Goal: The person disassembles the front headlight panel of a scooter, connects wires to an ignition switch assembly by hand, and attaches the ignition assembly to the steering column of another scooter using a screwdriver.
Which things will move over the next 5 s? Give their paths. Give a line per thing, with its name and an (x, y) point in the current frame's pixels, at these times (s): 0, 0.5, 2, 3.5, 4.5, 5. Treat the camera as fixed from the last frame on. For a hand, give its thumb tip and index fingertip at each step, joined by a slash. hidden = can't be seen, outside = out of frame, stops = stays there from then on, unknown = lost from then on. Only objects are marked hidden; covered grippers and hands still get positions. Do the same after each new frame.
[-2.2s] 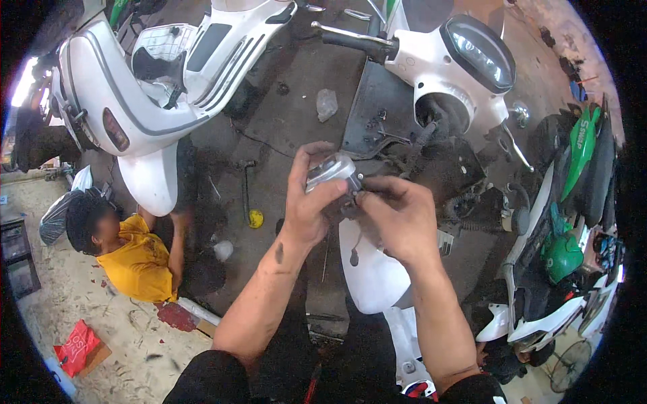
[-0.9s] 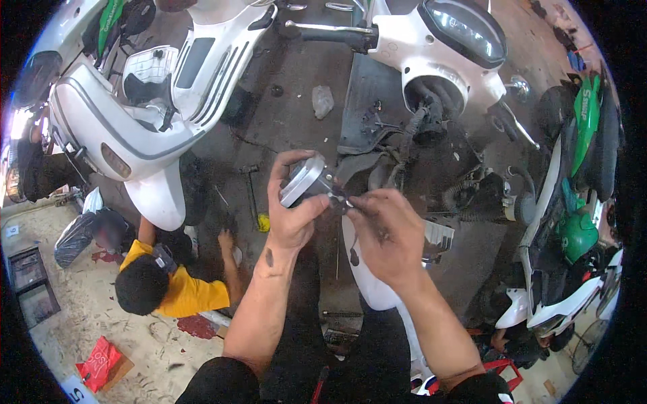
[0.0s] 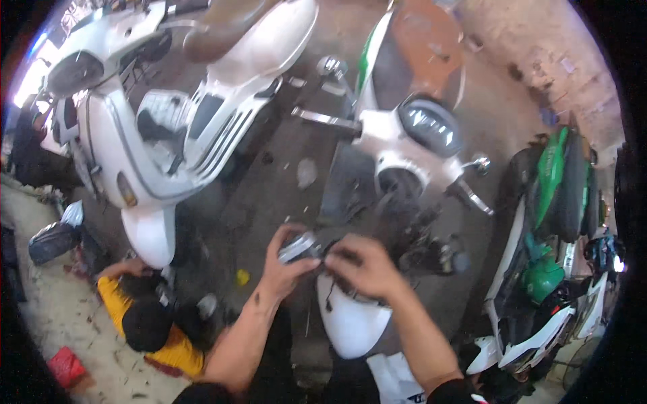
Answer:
silver and black ignition switch assembly: (301, 249) (310, 259) (305, 260) (305, 261) (305, 268) (304, 273)
black cable with metal end: (330, 257) (339, 268) (326, 266) (329, 271) (332, 278) (325, 281)
left hand: (318, 262)/(306, 230) (315, 274)/(314, 237) (308, 264)/(309, 244) (305, 272)/(301, 240) (315, 279)/(295, 248) (300, 289)/(294, 252)
right hand: (330, 259)/(333, 249) (336, 271)/(343, 262) (330, 268)/(331, 264) (336, 276)/(336, 272) (329, 281)/(334, 276) (327, 285)/(331, 282)

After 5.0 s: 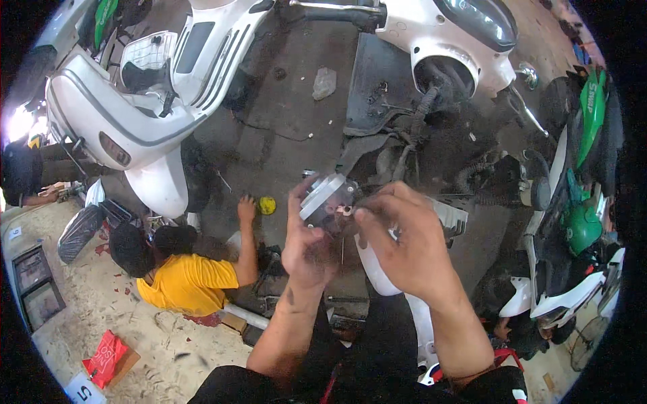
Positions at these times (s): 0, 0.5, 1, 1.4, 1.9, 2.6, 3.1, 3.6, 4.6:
silver and black ignition switch assembly: (330, 200) (329, 200) (321, 198) (323, 191) (318, 191) (328, 178) (323, 174) (324, 174) (324, 181)
black cable with metal end: (360, 210) (364, 208) (353, 205) (349, 205) (353, 195) (359, 189) (360, 192) (359, 190) (357, 196)
left hand: (324, 224)/(315, 171) (337, 232)/(317, 171) (340, 212)/(303, 172) (329, 205)/(306, 167) (330, 206)/(285, 192) (338, 203)/(308, 156) (341, 193)/(309, 156) (341, 190)/(314, 158) (333, 186)/(313, 162)
right hand: (363, 217)/(367, 213) (368, 214)/(371, 208) (358, 214)/(359, 203) (358, 217)/(359, 209) (357, 202)/(354, 192) (376, 195)/(377, 178) (370, 197)/(372, 185) (367, 194)/(369, 184) (365, 207)/(364, 191)

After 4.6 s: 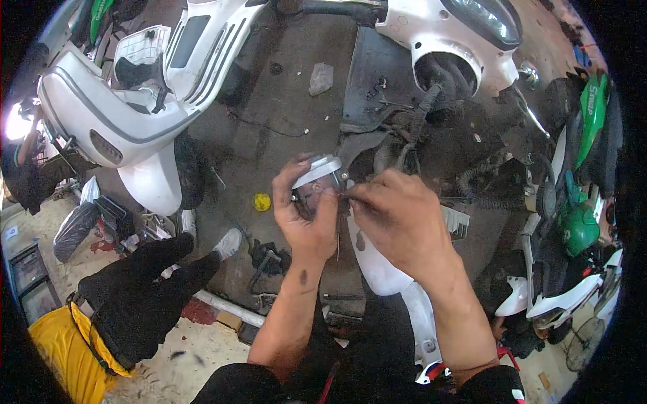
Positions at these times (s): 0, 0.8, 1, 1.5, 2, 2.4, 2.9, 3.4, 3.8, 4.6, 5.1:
silver and black ignition switch assembly: (318, 182) (314, 170) (318, 168) (317, 172) (319, 177) (320, 172) (312, 165) (316, 164) (317, 157) (304, 162) (318, 189)
black cable with metal end: (353, 198) (358, 184) (364, 182) (355, 184) (359, 191) (357, 186) (360, 189) (358, 195) (353, 192) (359, 168) (352, 176)
left hand: (327, 188)/(307, 162) (333, 180)/(307, 158) (336, 178)/(314, 156) (326, 182)/(298, 156) (330, 187)/(300, 158) (334, 182)/(303, 154) (326, 174)/(296, 145) (324, 170)/(295, 143) (313, 177)/(283, 126) (321, 192)/(270, 118) (347, 220)/(269, 148)
right hand: (361, 210)/(360, 193) (360, 190)/(370, 179) (362, 176)/(375, 179) (360, 183)/(369, 184) (362, 194)/(370, 183) (369, 189)/(378, 185) (373, 196)/(373, 189) (362, 199)/(370, 192) (350, 202)/(360, 192) (367, 175)/(364, 154) (370, 222)/(374, 185)

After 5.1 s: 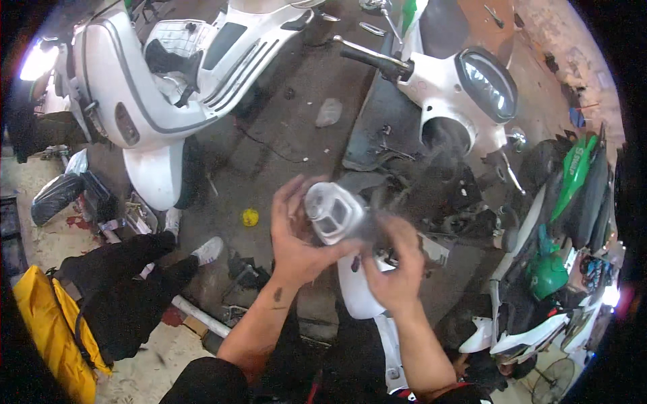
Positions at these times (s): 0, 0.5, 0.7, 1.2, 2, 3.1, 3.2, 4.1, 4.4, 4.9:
silver and black ignition switch assembly: (337, 214) (316, 219) (324, 211) (387, 174) (351, 179) (365, 202) (367, 204) (392, 205) (379, 216) (408, 177)
black cable with metal end: (359, 208) (352, 213) (362, 211) (372, 198) (387, 177) (403, 211) hidden hidden hidden hidden
left hand: (357, 241)/(304, 174) (308, 213)/(301, 195) (321, 207)/(311, 190) (411, 182)/(384, 151) (336, 137)/(345, 145) (345, 173)/(363, 165) (343, 171)/(369, 168) (391, 225)/(381, 174) (372, 248)/(379, 185) (408, 172)/(405, 146)
right hand: (370, 246)/(379, 217) (366, 280)/(370, 267) (387, 277)/(391, 264) (416, 268)/(422, 256) (422, 255)/(427, 240) (419, 231)/(431, 213) (402, 227)/(414, 204) (385, 239)/(403, 227) (375, 245)/(385, 243) (401, 242)/(417, 228)

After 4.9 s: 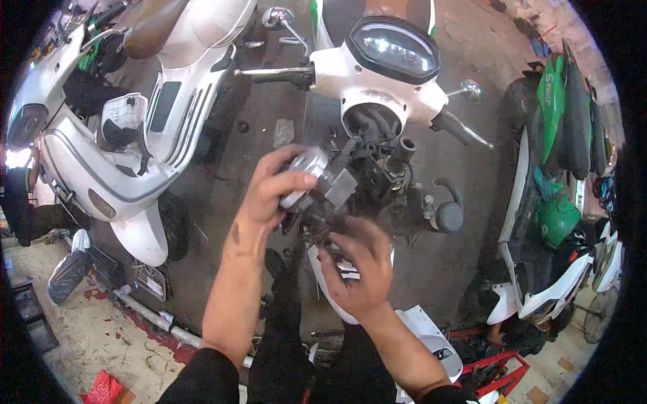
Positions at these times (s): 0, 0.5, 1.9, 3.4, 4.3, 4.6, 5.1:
silver and black ignition switch assembly: (317, 183) (340, 163) (351, 161) (305, 181) (301, 207) (301, 207) (330, 179)
left hand: (304, 180)/(313, 151) (356, 175)/(344, 134) (359, 147)/(348, 128) (330, 191)/(303, 172) (351, 215)/(288, 199) (354, 213)/(283, 197) (368, 187)/(302, 166)
right hand: (329, 250)/(336, 233) (369, 255)/(377, 246) (362, 202)/(399, 165) (445, 268)/(445, 258) (451, 274)/(448, 272) (454, 275)/(452, 272) (426, 137)/(417, 116)

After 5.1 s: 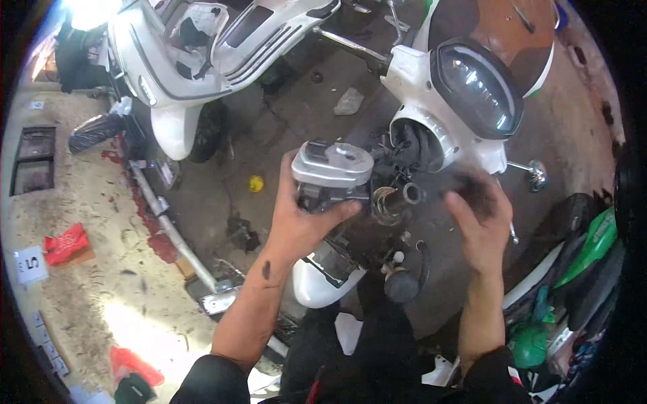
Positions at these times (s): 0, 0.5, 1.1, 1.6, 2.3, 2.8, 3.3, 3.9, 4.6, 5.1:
silver and black ignition switch assembly: (333, 175) (388, 156) (385, 164) (368, 164) (373, 163) (377, 166) (390, 160) (430, 141) (514, 143) hidden
left hand: (360, 204)/(317, 148) (382, 183)/(344, 138) (315, 256)/(293, 227) (319, 207)/(311, 177) (341, 189)/(328, 157) (337, 199)/(329, 167) (340, 201)/(338, 177) (316, 234)/(304, 214) (303, 228)/(295, 224) (303, 212)/(296, 208)
right hand: (448, 195)/(455, 168) (400, 192)/(396, 126) (389, 201)/(394, 133) (380, 199)/(387, 132) (381, 203)/(389, 137) (386, 204)/(393, 134) (399, 203)/(406, 126) (430, 188)/(448, 101) (489, 179)/(511, 100) (492, 190)/(525, 94)

